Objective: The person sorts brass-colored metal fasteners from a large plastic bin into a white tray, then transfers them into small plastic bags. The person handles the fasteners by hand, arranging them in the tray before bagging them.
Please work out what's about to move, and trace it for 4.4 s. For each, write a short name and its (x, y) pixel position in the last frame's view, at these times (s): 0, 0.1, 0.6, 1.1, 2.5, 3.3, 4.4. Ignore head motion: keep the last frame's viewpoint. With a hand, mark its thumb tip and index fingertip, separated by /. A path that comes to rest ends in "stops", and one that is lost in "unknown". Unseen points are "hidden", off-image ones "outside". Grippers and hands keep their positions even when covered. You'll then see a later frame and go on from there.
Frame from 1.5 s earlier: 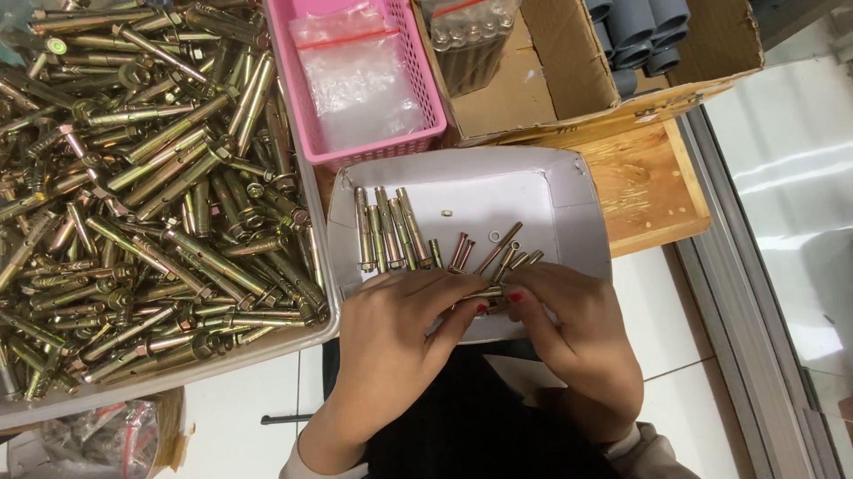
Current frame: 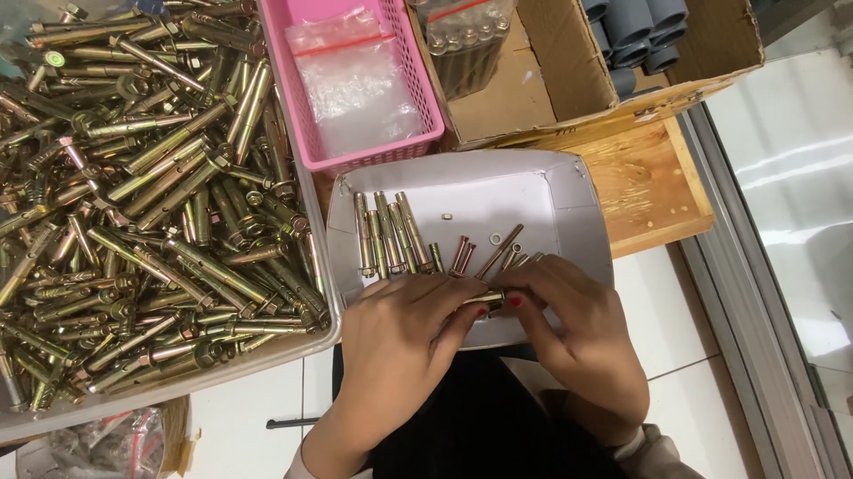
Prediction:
threaded brass bolt shaft: (473, 299) (477, 297) (475, 294) (482, 301) (482, 307) (497, 295) (490, 297)
brass anchor sleeve: (485, 298) (490, 296) (485, 293) (493, 294) (496, 298) (529, 286) (550, 288)
small brass hex nut: (507, 297) (518, 290) (508, 289) (474, 221) stops
left hand: (479, 302)/(483, 291) (477, 299)/(481, 290) (473, 296)/(481, 287) (480, 299)/(482, 291) (488, 305)/(485, 286) (455, 294)/(462, 269) (460, 293)/(473, 292)
right hand: (516, 293)/(497, 288) (517, 303)/(508, 278) (527, 292)/(501, 277) (506, 299)/(496, 279) (513, 298)/(499, 283) (554, 283)/(549, 276) (564, 285)/(557, 278)

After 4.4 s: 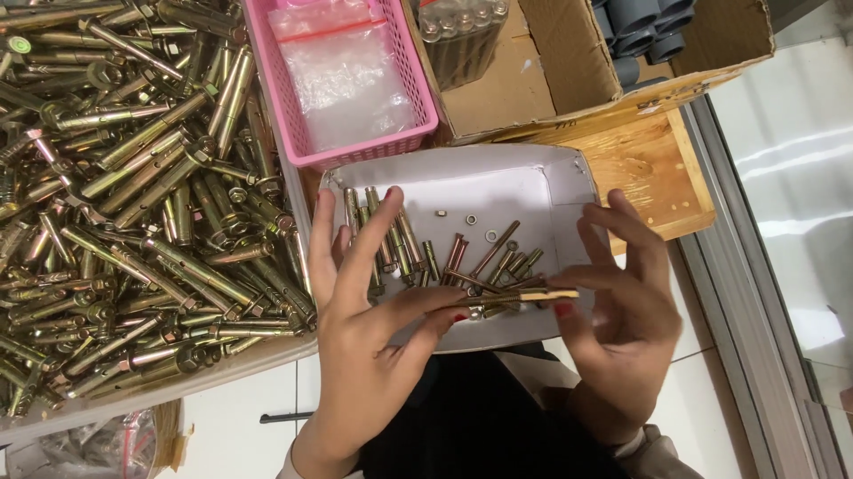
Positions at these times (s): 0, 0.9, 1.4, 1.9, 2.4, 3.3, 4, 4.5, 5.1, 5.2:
clear zip bag with red seal: (343, 72) (343, 72) (343, 72) (343, 72) (343, 72) (336, 103) (265, 219) (284, 219) (286, 224) (284, 204)
left hand: (454, 300)/(467, 298) (454, 297)/(466, 298) (485, 336)/(473, 264) (491, 335)/(428, 227) (480, 373)/(357, 241) (324, 103)/(297, 9) (226, 191)/(394, 139) (274, 187)/(387, 212) (330, 215)/(390, 209) (305, 195)/(375, 210)
right hand: (562, 290)/(555, 283) (554, 293)/(564, 263) (555, 295)/(564, 267) (584, 298)/(570, 292) (589, 352)/(566, 321) (340, 40)/(330, 26) (343, 146)/(338, 164) (383, 206)/(366, 216) (347, 188)/(361, 202) (362, 167)/(323, 154)

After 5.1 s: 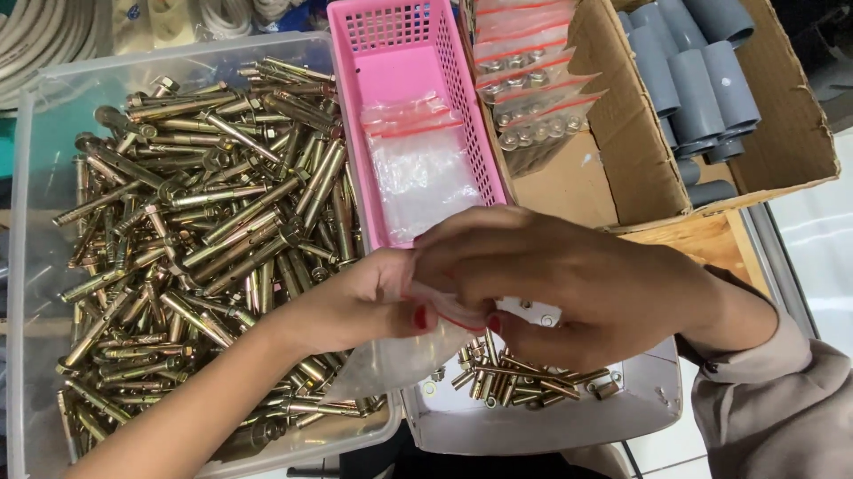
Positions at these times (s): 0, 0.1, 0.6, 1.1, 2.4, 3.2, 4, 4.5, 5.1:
clear zip bag with red seal: (407, 339) (406, 321) (379, 315) (381, 319) (412, 372) (472, 212) (342, 201) (397, 250) (321, 232)
brass sleeve anchor bolt: hidden hidden (462, 310) (463, 316) (455, 347) (461, 297) (345, 256) (377, 295) (318, 298)
brass sleeve anchor bolt: (453, 317) (453, 317) (453, 317) (453, 317) (453, 317) (453, 317) (453, 317) (454, 303) (516, 216)
left hand: (439, 327)/(485, 315) (422, 310)/(472, 316) (392, 276)/(475, 263) (375, 221)/(479, 256) (447, 382)/(479, 364) (413, 301)/(481, 259) (297, 212)/(359, 189) (346, 248)/(393, 238) (243, 261)/(314, 213)
right hand: (479, 326)/(485, 333) (488, 301)/(449, 282) (518, 319)/(447, 314) (516, 346)/(516, 360) (464, 366)/(428, 327) (584, 205)/(594, 212) (518, 367)/(466, 367) (514, 335)/(485, 347) (585, 213)/(589, 198)

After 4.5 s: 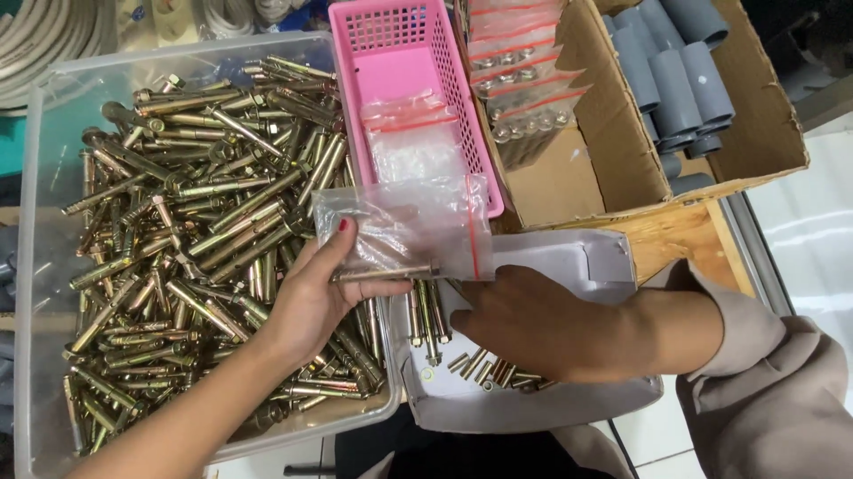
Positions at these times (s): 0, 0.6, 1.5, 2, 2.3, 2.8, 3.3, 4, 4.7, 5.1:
clear zip bag with red seal: (403, 233) (334, 207) (357, 234) (294, 175) (320, 196) (340, 200) (358, 226) (366, 246) (409, 268) (454, 328)
brass sleeve anchor bolt: (384, 274) (334, 268) (362, 278) (314, 229) (337, 250) (350, 251) (366, 276) (371, 293) hidden hidden
brass sleeve anchor bolt: (456, 289) (521, 182) (391, 255) (311, 211) (338, 232) (349, 234) (362, 262) (371, 278) hidden hidden
brass sleeve anchor bolt: (439, 309) (439, 309) (439, 309) (439, 309) (439, 309) (438, 286) (496, 192) (375, 250) hidden hidden
left hand: (355, 228)/(399, 221) (263, 230)/(328, 189) (305, 234)/(368, 197) (241, 194)/(282, 156) (267, 209)/(324, 175) (282, 216)/(336, 185) (305, 237)/(356, 207) (316, 242)/(383, 218) (355, 265)/(404, 284) (452, 386)/(465, 341)
right hand: (514, 319)/(486, 331) (583, 177)/(587, 166) (471, 255)/(443, 224) (460, 266)/(444, 264) (504, 338)/(455, 335) (487, 312)/(449, 318) (539, 208)/(542, 201) (494, 299)/(459, 233) (537, 310)/(536, 300) (526, 343)/(528, 345)

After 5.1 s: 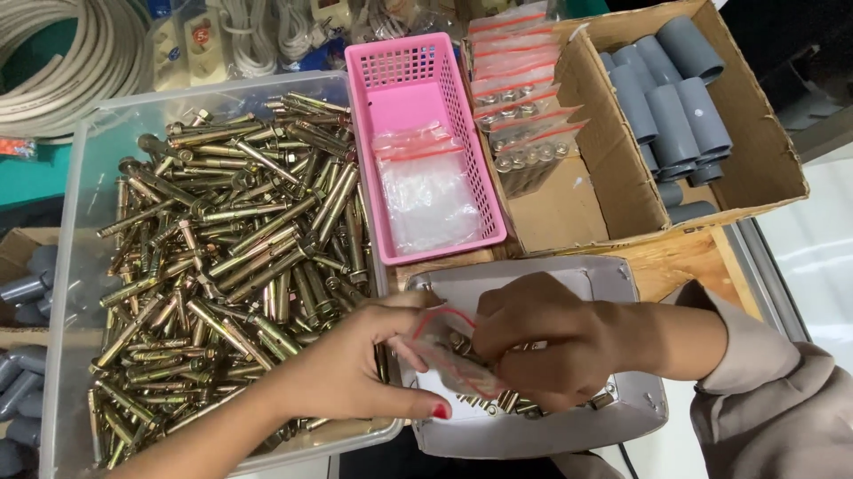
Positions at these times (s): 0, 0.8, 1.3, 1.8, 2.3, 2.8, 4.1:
clear zip bag with red seal: (446, 353) (359, 272) (360, 285) (480, 330) (463, 309) (471, 319) (444, 276)
brass sleeve anchor bolt: (425, 346) (425, 346) (451, 344) (469, 311) (505, 247) (509, 271) (456, 270)
left hand: (444, 409)/(458, 365) (386, 321)/(388, 316) (381, 301)/(400, 306) (495, 359)/(509, 310) (486, 332)/(491, 304) (487, 336)/(495, 285) (453, 289)/(460, 256)
right hand: (513, 368)/(515, 371) (464, 365)/(455, 347) (472, 353)/(473, 359) (560, 430)/(525, 392) (511, 254)/(542, 200) (522, 276)/(543, 225) (519, 437)/(476, 407)

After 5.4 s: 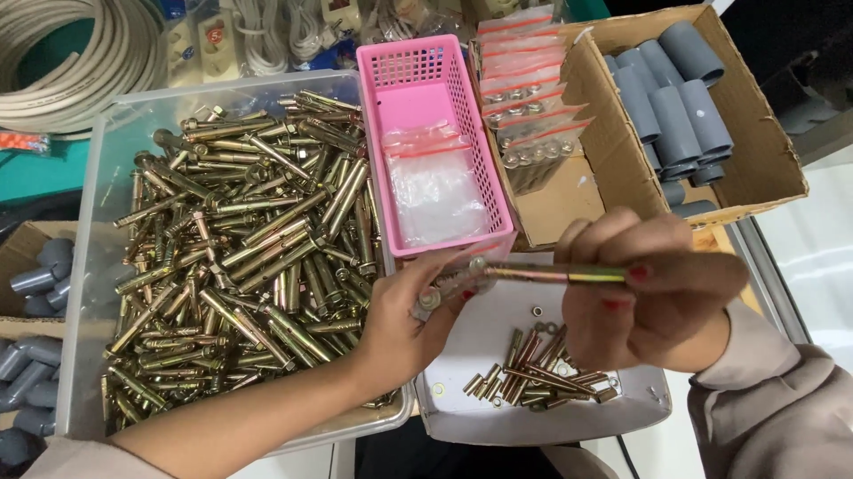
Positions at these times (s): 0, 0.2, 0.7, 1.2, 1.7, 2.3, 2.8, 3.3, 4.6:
clear zip bag with red seal: (456, 282) (459, 282) (467, 303) (463, 326) (457, 318) (457, 315) (466, 312) (470, 289) (405, 271)
brass sleeve anchor bolt: (557, 274) (532, 262) (477, 286) hidden hidden hidden hidden hidden hidden
left hand: (469, 296)/(472, 253) (464, 298)/(474, 252) (484, 317)/(490, 275) (475, 331)/(478, 320) (467, 322)/(478, 302) (480, 329)/(476, 304) (473, 324)/(484, 291) (472, 311)/(484, 265) (448, 286)/(459, 293)
right hand: (621, 290)/(653, 282) (564, 273)/(576, 270) (499, 275)/(459, 243) (461, 309)/(434, 298) (467, 303)/(451, 297) (472, 313)/(470, 302) (497, 370)/(460, 311) (500, 285)/(515, 288) (475, 294)/(472, 267)

